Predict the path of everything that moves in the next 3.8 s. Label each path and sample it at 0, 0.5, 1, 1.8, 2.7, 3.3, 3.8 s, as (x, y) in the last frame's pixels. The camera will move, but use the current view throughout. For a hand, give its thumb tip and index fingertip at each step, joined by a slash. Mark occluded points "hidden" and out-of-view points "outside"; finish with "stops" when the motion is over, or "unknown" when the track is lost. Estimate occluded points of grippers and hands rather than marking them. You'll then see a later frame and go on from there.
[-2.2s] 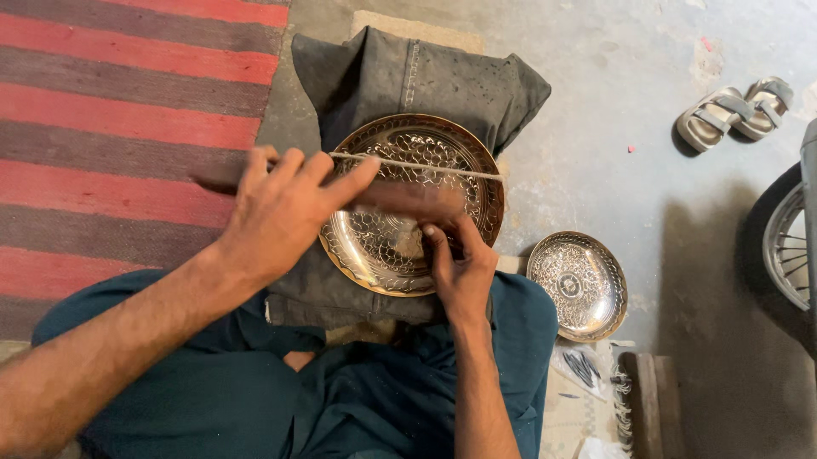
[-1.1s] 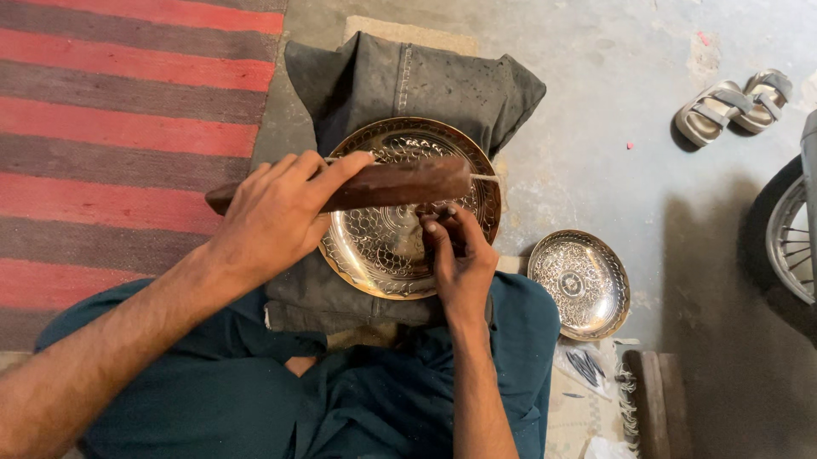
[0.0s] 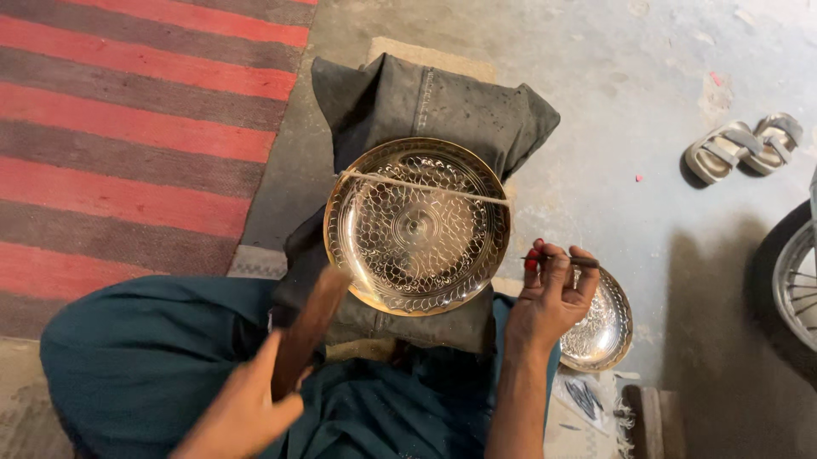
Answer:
dark wooden mallet stick: (291, 357) (310, 394) (310, 394) (310, 394) (312, 340) (331, 216) (355, 202)
small metal engraving chisel: (562, 260) (520, 247) (525, 242) (531, 207) (458, 223) stops
left hand: (301, 391)/(291, 330) (329, 288)/(312, 271) (350, 272)/(335, 266) (345, 205)/(343, 192) (327, 373)/(311, 319) (335, 231)/(375, 172) (344, 203)/(395, 166)
right hand: (564, 258)/(573, 253) (513, 242)/(517, 234) (512, 239)/(514, 228) (520, 215)/(523, 200) (454, 230)/(461, 214) (449, 231)/(460, 213) (446, 231)/(458, 213)

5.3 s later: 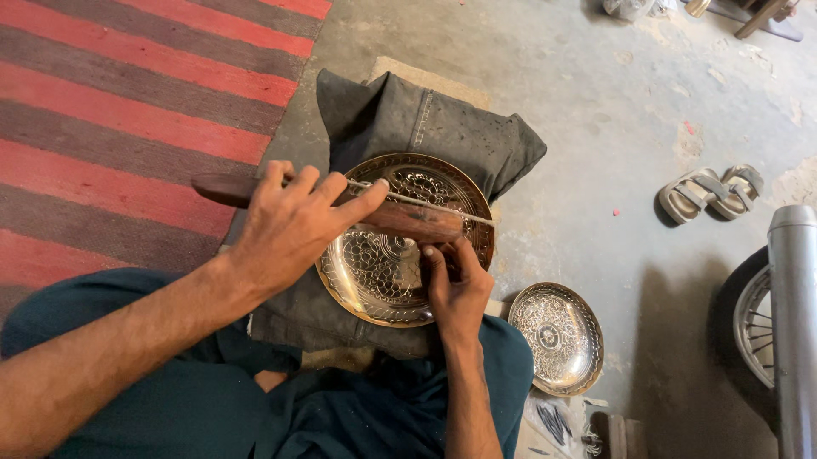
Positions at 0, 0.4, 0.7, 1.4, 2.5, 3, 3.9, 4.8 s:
dark wooden mallet stick: (329, 207) (331, 203) (353, 194) (352, 192) (327, 284) (328, 239) (343, 225) (324, 227)
left hand: (340, 206)/(385, 178) (335, 202)/(382, 175) (335, 196)/(381, 169) (335, 204)/(386, 156) (320, 315)/(340, 242) (320, 255)/(353, 198) (319, 228)/(372, 192) (326, 230)/(368, 189)

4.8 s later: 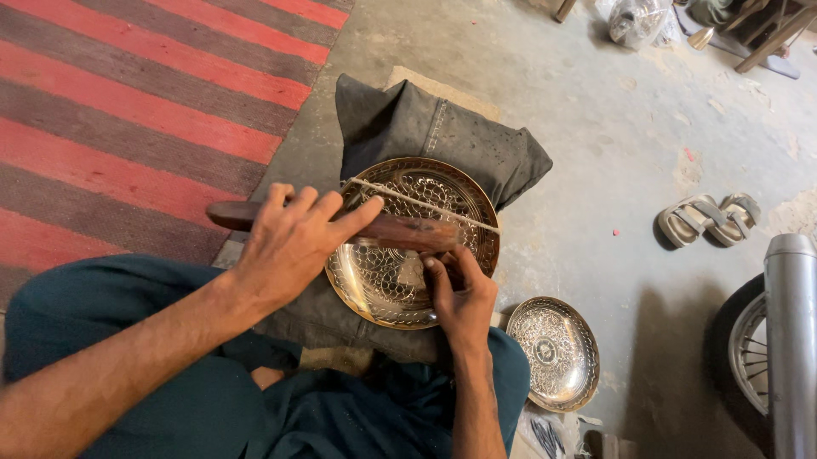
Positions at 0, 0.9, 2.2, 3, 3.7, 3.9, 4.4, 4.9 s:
dark wooden mallet stick: (334, 224) (338, 217) (330, 270) (338, 249) (332, 249) (333, 249) (327, 245) (336, 236)
left hand: (333, 229)/(378, 191) (332, 231)/(375, 182) (320, 300)/(332, 236) (325, 263)/(356, 209) (323, 255)/(355, 211) (317, 254)/(354, 209) (320, 251)/(352, 206) (325, 252)/(354, 198)

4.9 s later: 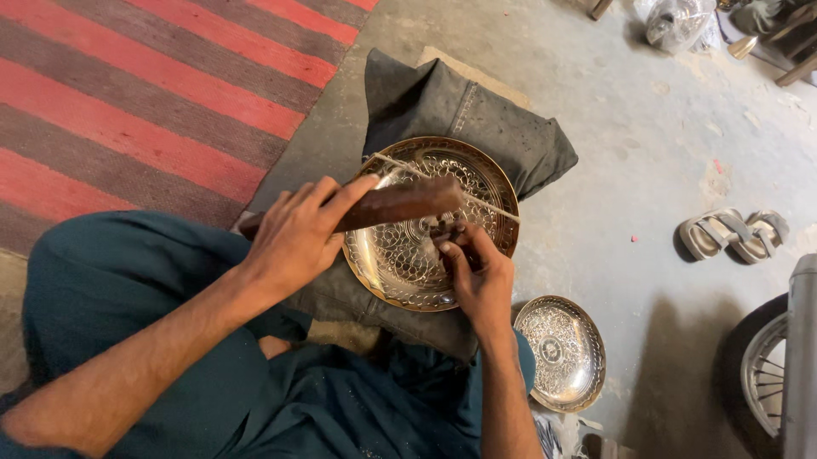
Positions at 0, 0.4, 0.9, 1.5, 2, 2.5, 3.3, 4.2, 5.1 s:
dark wooden mallet stick: (354, 209) (363, 187) (285, 319) (299, 368) (299, 368) (299, 368) (308, 308) (389, 177) (359, 171)
small metal engraving chisel: (449, 232) (444, 234) (567, 250) (512, 263) hidden hidden (461, 234) (458, 231) (453, 232)
left hand: (340, 228)/(373, 174) (350, 215)/(376, 161) (282, 360)/(271, 291) (344, 262)/(332, 250) (344, 219)/(339, 214) (334, 205)/(334, 192) (309, 348)/(315, 283) (360, 186)/(420, 149) (368, 180)/(418, 162)
right hand: (447, 246)/(452, 226) (441, 248)/(442, 227) (568, 247)/(579, 240) (498, 258)/(505, 250) (479, 258)/(500, 238) (488, 263)/(504, 250) (453, 241)/(462, 225) (449, 238)/(465, 225) (444, 238)/(455, 232)

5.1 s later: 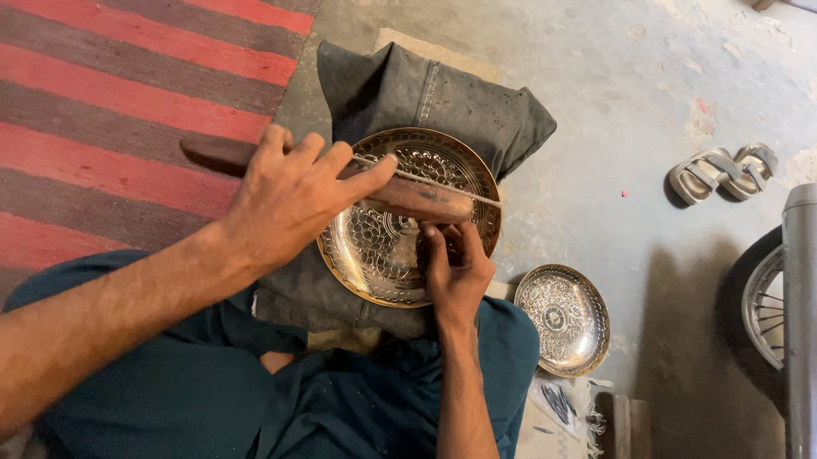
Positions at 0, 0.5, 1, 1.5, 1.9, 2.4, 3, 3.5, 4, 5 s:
dark wooden mallet stick: (329, 179) (355, 177) (330, 175) (359, 164) (360, 168) (337, 159) (343, 226) (324, 198) stops
left hand: (343, 182)/(392, 157) (338, 175)/(387, 150) (339, 172)/(387, 147) (344, 179)/(385, 145) (346, 199)/(381, 136) (345, 168)/(392, 134) (326, 257)/(352, 191) (324, 206)/(364, 160) (325, 197)/(373, 164) (330, 195)/(371, 161)

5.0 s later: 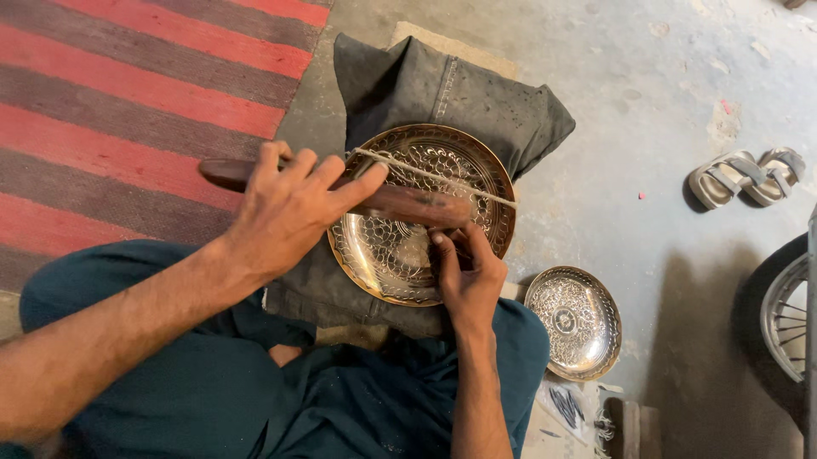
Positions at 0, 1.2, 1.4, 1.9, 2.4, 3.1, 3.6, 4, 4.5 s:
dark wooden mallet stick: (337, 193) (336, 185) (353, 177) (334, 175) (327, 232) (334, 232) (347, 224) (340, 223) (346, 219)
left hand: (342, 190)/(384, 156) (334, 181)/(382, 149) (339, 204)/(372, 140) (333, 182)/(381, 145) (315, 267)/(326, 202) (318, 257)/(342, 190) (333, 233)/(368, 184) (325, 229)/(360, 183) (330, 233)/(358, 178)

